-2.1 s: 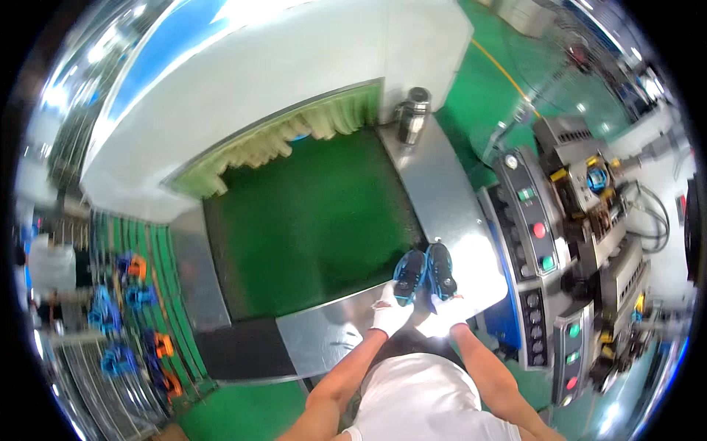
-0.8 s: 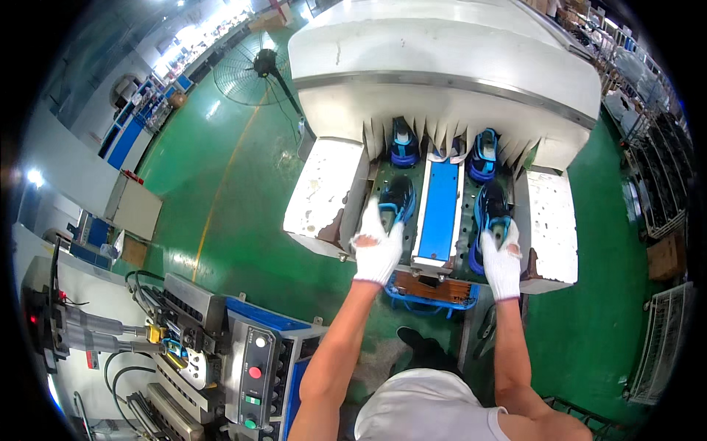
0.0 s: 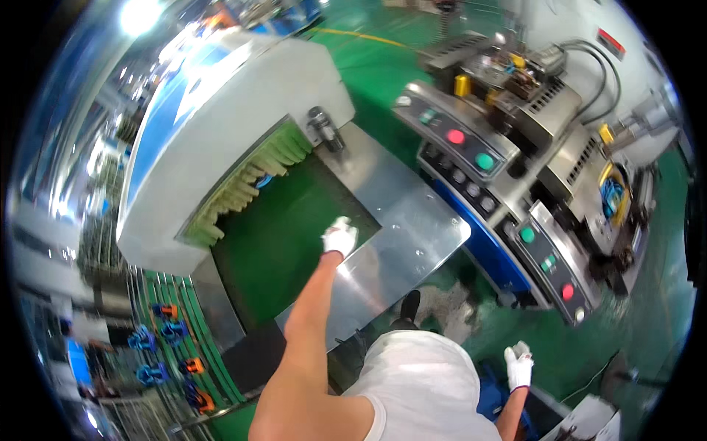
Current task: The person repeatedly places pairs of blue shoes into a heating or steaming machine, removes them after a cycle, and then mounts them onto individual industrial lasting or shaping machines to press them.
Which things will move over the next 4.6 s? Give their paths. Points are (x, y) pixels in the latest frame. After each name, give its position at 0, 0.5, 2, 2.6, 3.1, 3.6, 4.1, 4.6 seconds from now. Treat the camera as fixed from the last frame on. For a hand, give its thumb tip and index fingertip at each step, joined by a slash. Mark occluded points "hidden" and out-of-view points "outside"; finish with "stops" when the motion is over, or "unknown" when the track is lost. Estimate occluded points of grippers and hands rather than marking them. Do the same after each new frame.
blue and black sneaker: (611, 197) (611, 197) (611, 197) (610, 194) (607, 193) (406, 248) (411, 226) (431, 233)
blue and black sneaker: (263, 181) (263, 181) (495, 227) (590, 315) (632, 250) (607, 191) (632, 194) (632, 194)
left hand: (354, 229)/(348, 221) (288, 207)/(284, 194) (504, 195)/(518, 167) (612, 207)/(604, 180) (597, 184)/(593, 172) (395, 251)/(383, 234) (428, 241)/(404, 232) (331, 211)/(323, 201)
right hand: (507, 351)/(520, 343) (500, 346)/(507, 341) (497, 245)/(500, 233) (565, 340)/(566, 336) (600, 283)/(604, 278) (602, 196)/(605, 200) (543, 211)/(562, 191) (430, 257)/(447, 242)

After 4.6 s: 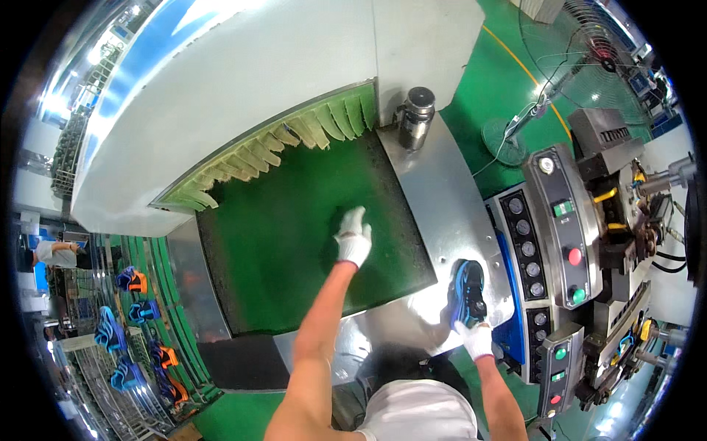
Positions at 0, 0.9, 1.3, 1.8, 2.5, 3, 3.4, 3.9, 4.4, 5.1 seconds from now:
blue and black sneaker: (468, 294) (462, 257) (461, 253) (464, 290) stops
blue and black sneaker: (632, 197) (632, 197) (632, 197) (632, 197) (618, 194) (641, 201) (480, 245) (427, 289) (412, 296) (430, 295)
blue and black sneaker: hidden (263, 152) (345, 218) (473, 343) (588, 365) (604, 317) (604, 191) (608, 194) (587, 188) (616, 194)
left hand: (367, 226)/(360, 209) (299, 142)/(287, 135) (345, 236)/(328, 221) (467, 356)/(482, 340) (609, 200)/(614, 173) (626, 194)/(632, 161) (457, 261)/(438, 231) (421, 309)/(395, 296) (410, 319)/(384, 309) (438, 312)/(420, 295)
right hand: (460, 324)/(481, 311) (456, 284)/(470, 277) (449, 278)/(466, 288) (466, 362)/(481, 320) (584, 391)/(589, 361) (602, 343)/(603, 328) (611, 183)/(612, 185) (610, 186)/(608, 191) (592, 172)/(593, 178) (529, 283)/(551, 253)

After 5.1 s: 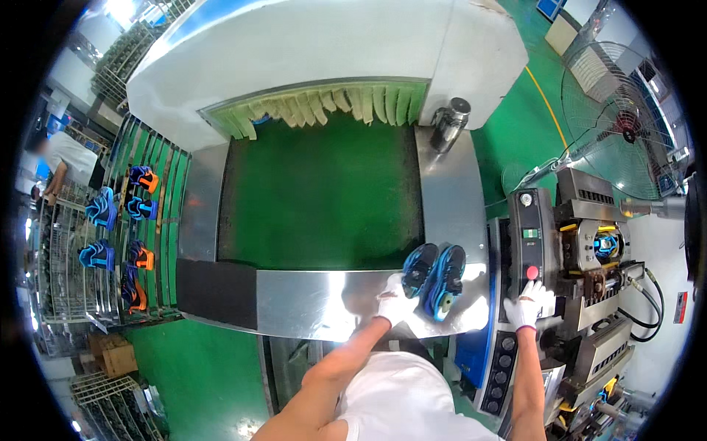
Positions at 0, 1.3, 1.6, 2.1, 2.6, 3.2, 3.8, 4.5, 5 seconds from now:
blue and black sneaker: (445, 281) outside outside outside stops
blue and black sneaker: (418, 273) outside outside outside stops
blue and black sneaker: (600, 401) (600, 401) (600, 401) (600, 401) (600, 401) (600, 401) (600, 401) (600, 401) (586, 399)
blue and black sneaker: (261, 119) (261, 119) (261, 119) (261, 119) (261, 119) (279, 120) (287, 158) (513, 402) outside
left hand: (418, 295)/(406, 275) outside outside outside (335, 211)/(331, 195) (274, 120)/(265, 121) (283, 175)/(283, 169) (537, 360)/(567, 346) (577, 396)/(588, 381)
right hand: (507, 303)/(533, 281) outside outside outside (429, 394)/(441, 390) (432, 400)/(441, 400) (412, 331)/(423, 323) (496, 403)/(502, 388) outside

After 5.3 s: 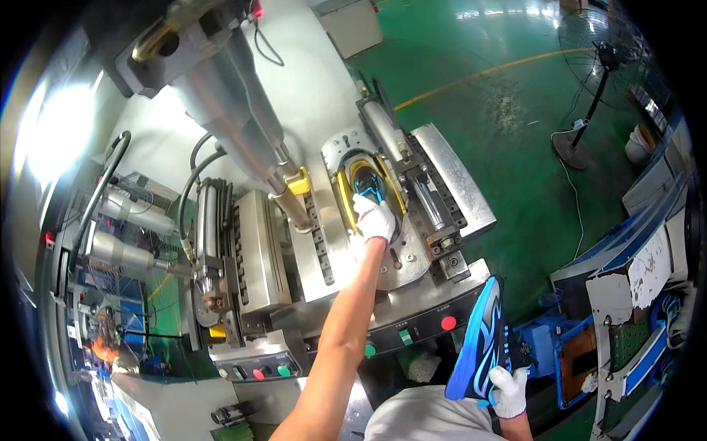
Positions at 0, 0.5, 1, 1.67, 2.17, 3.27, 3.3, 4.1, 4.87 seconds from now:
blue and black sneaker: (370, 193) (343, 319) outside (340, 440) stops
blue and black sneaker: (215, 275) (215, 275) (215, 275) (215, 275) (215, 275) (215, 275) (215, 275) (229, 279) (212, 319)
blue and black sneaker: (484, 344) (395, 221) (393, 185) (394, 173) stops
blue and black sneaker: hidden hidden hidden outside outside outside outside (286, 377) (237, 335)
left hand: (382, 202)/(352, 195) (328, 348)/(315, 325) outside outside outside outside outside (238, 304)/(225, 291) (216, 334)/(199, 328)
right hand: (489, 377)/(493, 358) (405, 217)/(408, 214) (384, 185)/(395, 181) (391, 329)/(364, 306) (486, 366)/(490, 339) outside/(340, 425) outside/(329, 429) (346, 387)/(335, 364) (293, 336)/(294, 319)

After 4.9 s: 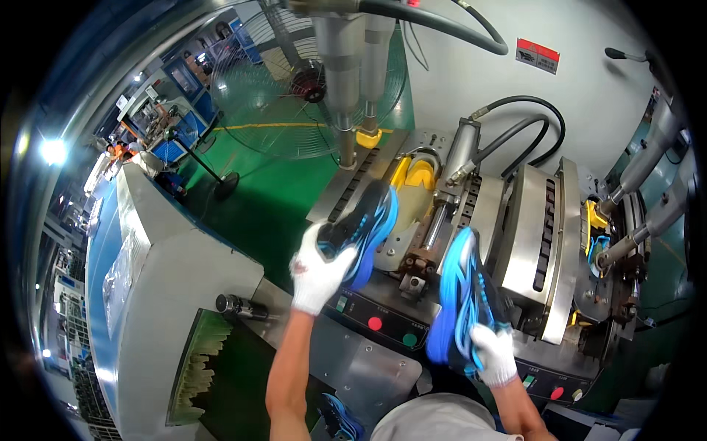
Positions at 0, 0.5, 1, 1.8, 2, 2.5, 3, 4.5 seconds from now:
blue and black sneaker: (340, 419) (340, 419) (340, 419) (340, 419) (346, 413) (355, 406) (329, 415) hidden
blue and black sneaker: (362, 232) (291, 413) (323, 429) stops
blue and black sneaker: (467, 303) (418, 201) (427, 180) (386, 194) stops
blue and black sneaker: hidden hidden hidden (193, 399) (193, 401) (193, 405) (243, 422) (585, 395)
left hand: (355, 252)/(327, 225) (298, 425)/(276, 422) (335, 437)/outside (289, 419)/(279, 413) (228, 403)/(219, 401) (200, 391)/(198, 392) (250, 412)/(247, 409) (541, 351)/(542, 324)
right hand: (472, 327)/(472, 307) (413, 187)/(417, 187) (410, 177)/(412, 178) (375, 391)/(378, 364) (360, 411)/(366, 390) (367, 411)/(370, 391) (336, 426)/(343, 400) (567, 411)/(563, 418)

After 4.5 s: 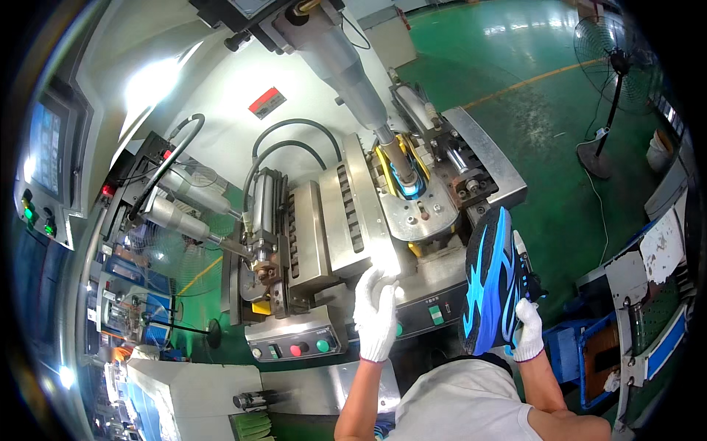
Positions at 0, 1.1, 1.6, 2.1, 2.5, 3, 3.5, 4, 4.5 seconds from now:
blue and black sneaker: hidden hidden hidden hidden (385, 407) (385, 407) (386, 398) (409, 386) (550, 376)
blue and black sneaker: (407, 179) (413, 196) (406, 192) (377, 352) (374, 419) (356, 431) (357, 423) (357, 411) (539, 379)
blue and black sneaker: (497, 281) (511, 287) (510, 303) (410, 195) (411, 191) (405, 188) stops
left hand: (389, 288)/(375, 269) (417, 194)/(399, 194) (407, 193)/(401, 193) (379, 379)/(373, 366) (391, 412)/(380, 425) (387, 439)/outside (383, 414)/(361, 420) (373, 419)/(353, 412) (516, 400)/(520, 368)
right hand: (515, 302)/(517, 311) (520, 319)/(518, 302) (512, 345)/(514, 332) (411, 188)/(420, 181) (412, 187)/(424, 182) (403, 283)/(393, 255) (399, 404)/(385, 380) (401, 401)/(417, 395) (552, 399)/(548, 409)

